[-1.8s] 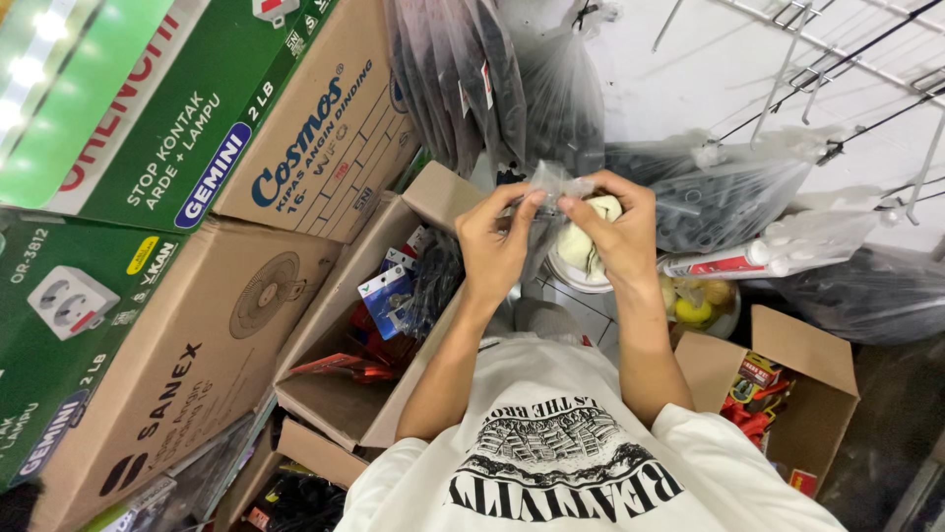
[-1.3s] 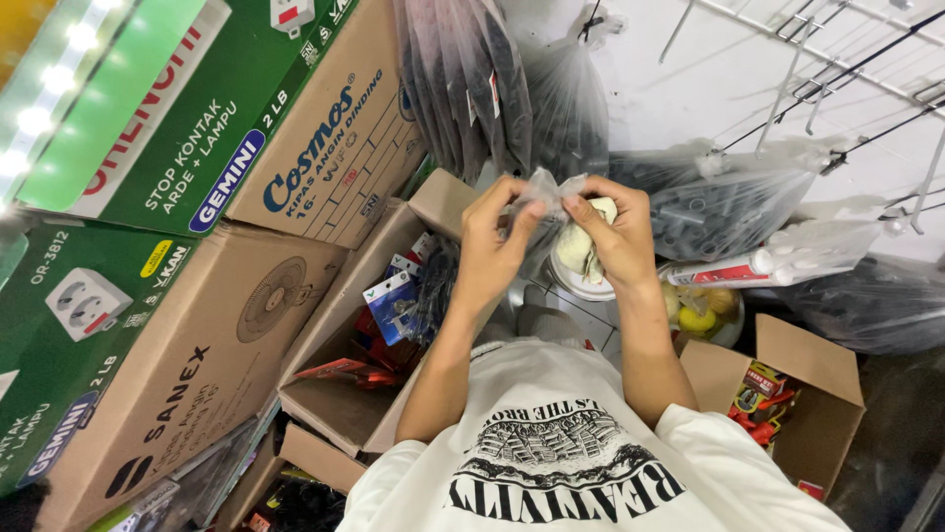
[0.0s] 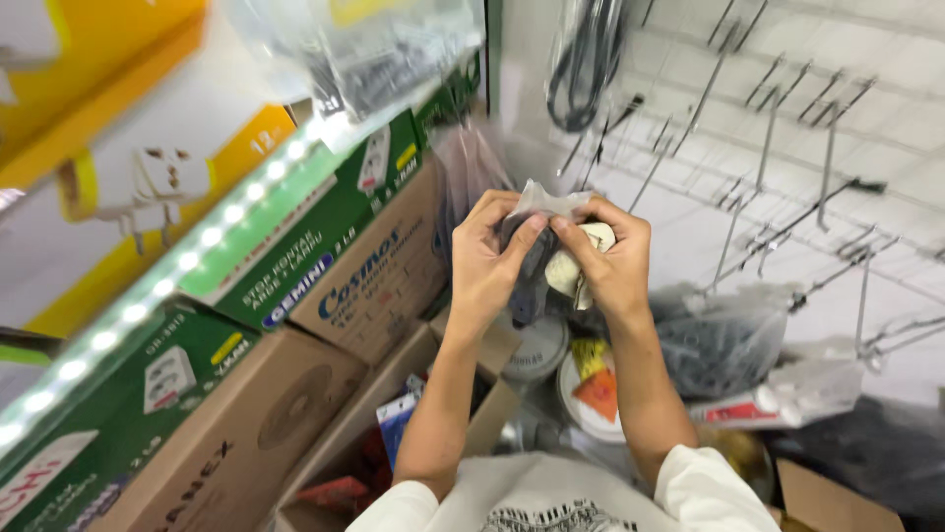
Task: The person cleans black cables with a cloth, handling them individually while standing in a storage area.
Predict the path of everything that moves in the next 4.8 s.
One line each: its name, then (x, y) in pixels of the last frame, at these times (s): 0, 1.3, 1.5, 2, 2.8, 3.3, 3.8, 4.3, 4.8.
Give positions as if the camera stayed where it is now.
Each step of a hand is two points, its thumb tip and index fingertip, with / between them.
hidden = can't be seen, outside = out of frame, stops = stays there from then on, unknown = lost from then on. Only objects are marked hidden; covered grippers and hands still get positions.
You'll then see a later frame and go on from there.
pale yellow cleaning cloth: (576, 262) outside outside outside (648, 50) (571, 305) (553, 447) outside outside
bagged black cable with blue plugs: (532, 259) (570, 86) (576, 74) (597, 12) outside (574, 102) hidden hidden hidden
left hand: (541, 219)/(540, 214) outside outside outside outside (512, 283)/(520, 258) (483, 452)/(490, 433) outside outside
right hand: (557, 222)/(564, 224) outside outside outside (619, 3)/outside (548, 282)/(560, 276) (533, 436)/(541, 424) outside/(495, 520) outside

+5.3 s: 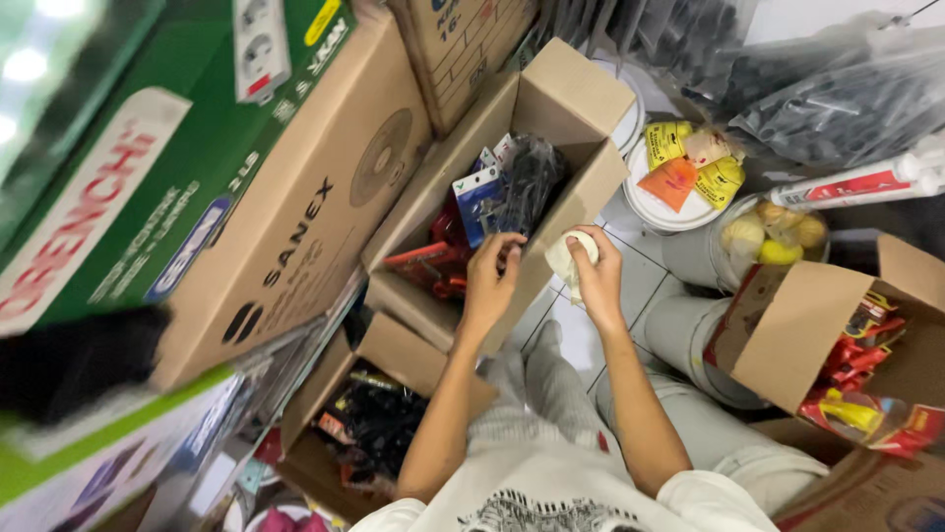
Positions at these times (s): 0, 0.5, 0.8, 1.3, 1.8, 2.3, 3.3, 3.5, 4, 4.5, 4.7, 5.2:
pale yellow cleaning cloth: (570, 260) (575, 241) (576, 242) (575, 245) (572, 246) (597, 302) (819, 380) (759, 399) (848, 375) (831, 362) (815, 362) (821, 333)
bagged black cable with blue plugs: hidden (534, 187) (534, 190) (542, 187) (533, 187) (568, 227) (714, 367) (741, 340) (743, 361) (745, 376) (744, 366) (755, 367)
bagged black cable with blue plugs: hidden hidden hidden (524, 177) (519, 177) (534, 213) (682, 345) (691, 334) (699, 336) (707, 353) (685, 347) (717, 365)
left hand: (515, 250)/(520, 241) (525, 245)/(510, 203) (528, 238)/(511, 213) (530, 223)/(517, 211) (519, 211)/(505, 194) (542, 265)/(553, 252) (692, 382)/(687, 383) (701, 375)/(706, 360) (722, 381)/(730, 354) (727, 403)/(734, 362) (704, 400)/(707, 352) (754, 407)/(732, 400)
right hand: (571, 240)/(569, 235) (582, 225)/(580, 223) (586, 227)/(583, 225) (582, 230)/(579, 228) (580, 232)/(577, 229) (607, 285)/(604, 276) (810, 367)/(833, 366) (753, 388)/(784, 384) (861, 356)/(889, 348) (832, 343)/(850, 339) (830, 344)/(824, 333) (828, 312)/(862, 314)

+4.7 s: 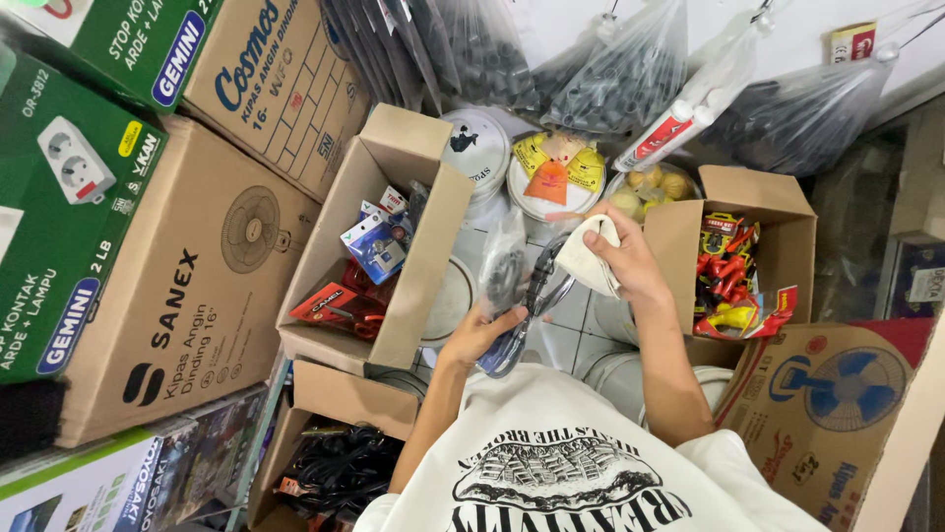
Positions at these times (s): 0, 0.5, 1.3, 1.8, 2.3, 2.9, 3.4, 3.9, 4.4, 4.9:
pale yellow cleaning cloth: (588, 253) (579, 230) (606, 232) (614, 272) (630, 228) (609, 257) (616, 222) (629, 204) (629, 219) (719, 175)
bagged black cable with blue plugs: (546, 276) (544, 271) (556, 280) (537, 260) (580, 240) (572, 230) (570, 248) (567, 257) stops
bagged black cable with blue plugs: (502, 278) (512, 279) (522, 283) (483, 267) (524, 275) (504, 277) (503, 283) (494, 289) (483, 288) (481, 280)
left hand: (525, 313)/(526, 278) (545, 300)/(539, 304) (543, 314)/(550, 298) (520, 287)/(526, 274) (552, 323)/(526, 258) (528, 297)/(535, 293) (515, 297)/(536, 294) (503, 306)/(527, 316) (490, 308)/(515, 321) (492, 296)/(509, 304)
right hand: (586, 234)/(588, 230) (576, 212)/(597, 204) (590, 217)/(616, 212) (633, 265)/(614, 239) (629, 202)/(644, 208) (621, 241)/(629, 231) (602, 207)/(631, 209) (622, 186)/(655, 189) (620, 203)/(646, 200) (708, 145)/(738, 157)

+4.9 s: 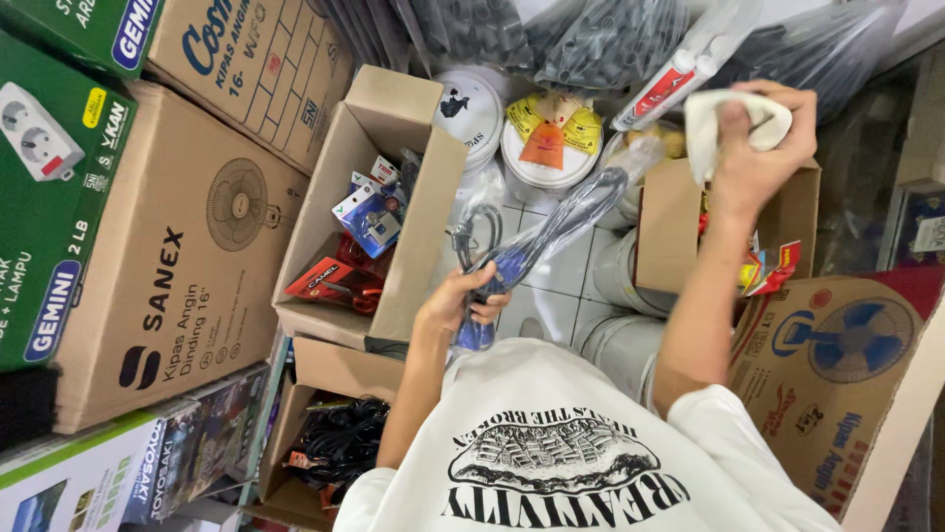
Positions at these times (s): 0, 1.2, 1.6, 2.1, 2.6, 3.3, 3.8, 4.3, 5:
pale yellow cleaning cloth: (727, 127) (557, 265) (555, 211) (560, 217) (558, 249) (557, 228) (597, 224) (597, 240) (563, 228)
bagged black cable with blue plugs: (563, 222) (507, 240) (519, 267) (514, 288) (521, 260) (525, 238) (545, 265) (520, 243) (534, 271)
bagged black cable with blue plugs: (475, 248) (471, 204) (493, 228) (505, 237) (506, 239) (514, 243) (512, 257) (471, 227) (505, 246)
left hand: (488, 264)/(505, 272) (505, 225)/(519, 221) (518, 247)/(524, 243) (537, 268)/(532, 266) (531, 271)/(525, 272) (531, 268)/(526, 264) (532, 277)/(545, 258) (520, 259)/(519, 252) (543, 271)/(527, 258)
right hand: (716, 94)/(747, 106) (545, 254)/(567, 242) (548, 197)/(573, 188) (546, 211)/(570, 195) (549, 245)/(568, 225) (536, 235)/(557, 210) (587, 226)/(609, 196) (591, 223)/(610, 211) (544, 226)/(576, 208)

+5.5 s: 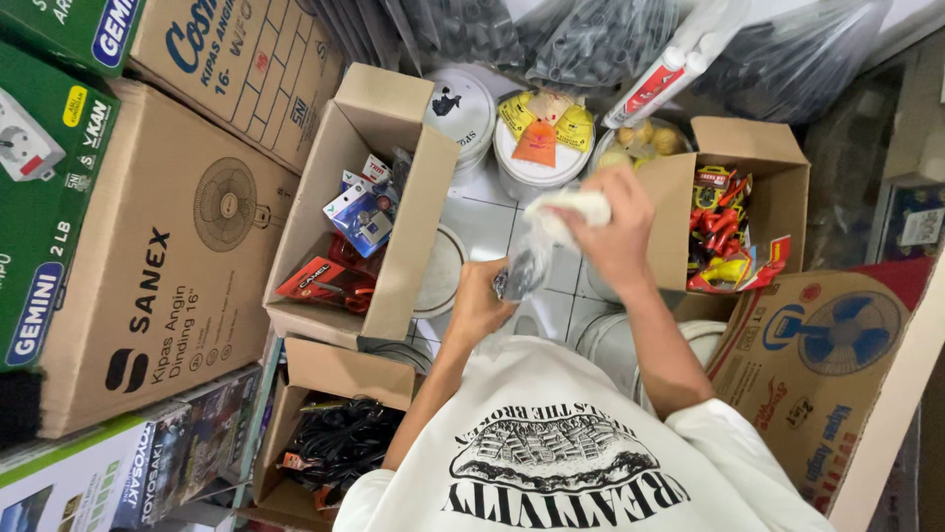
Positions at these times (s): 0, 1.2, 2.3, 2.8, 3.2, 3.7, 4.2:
pale yellow cleaning cloth: (565, 214) (615, 188) (556, 272) (549, 261) (551, 210) (512, 105) outside
bagged black cable with blue plugs: (529, 273) (539, 263) (511, 220) (488, 243) (487, 230) (469, 144) outside
bagged black cable with blue plugs: (511, 276) (476, 311) (396, 203) (405, 203) (407, 192) (397, 92) outside
left hand: (519, 289)/(522, 276) (490, 294)/(501, 258) (454, 219)/(449, 188) (468, 208)/(462, 204) (470, 197)/(463, 204) (456, 101)/(457, 99) outside
right hand: (556, 207)/(589, 196) (604, 169)/(618, 168) (537, 295)/(532, 264) (532, 251)/(521, 229) (540, 205)/(520, 178) (483, 101)/(487, 99) outside

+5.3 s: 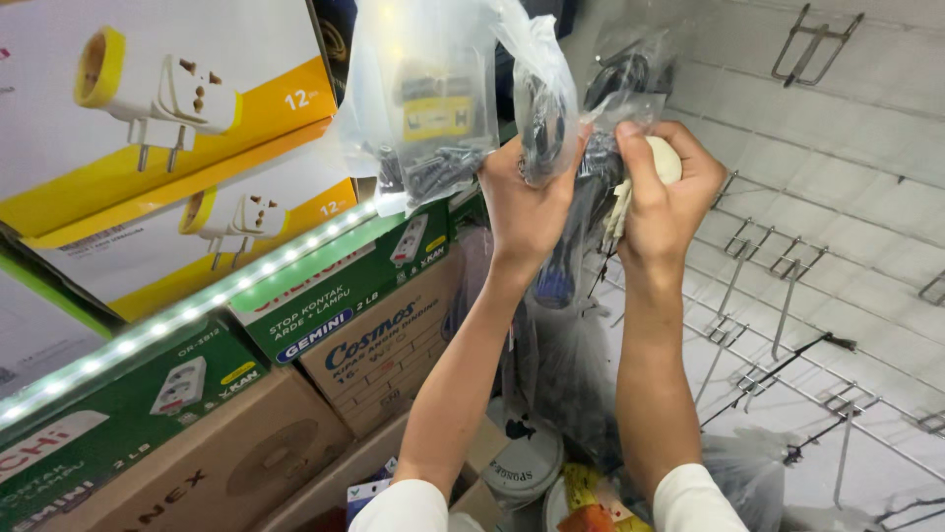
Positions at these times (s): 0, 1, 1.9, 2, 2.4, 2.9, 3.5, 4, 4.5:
pale yellow cleaning cloth: (647, 177) (633, 85) (661, 117) (640, 155) (571, 335) (572, 505) outside outside outside
bagged black cable with blue plugs: (576, 214) (567, 145) (591, 135) (591, 135) (591, 135) hidden hidden hidden hidden
bagged black cable with blue plugs: (542, 106) (548, 10) (557, 47) (549, 82) (518, 268) (517, 504) outside outside outside
left hand: (583, 129)/(573, 134) (578, 42)/(575, 34) (581, 79)/(546, 55) (564, 115)/(533, 84) (536, 295)/(524, 271) outside outside outside outside
right hand: (625, 130)/(625, 141) (612, 40)/(609, 56) (639, 77)/(697, 62) (615, 122)/(663, 117) (548, 308)/(566, 313) (553, 492)/(546, 471) (598, 511)/(596, 516) outside outside

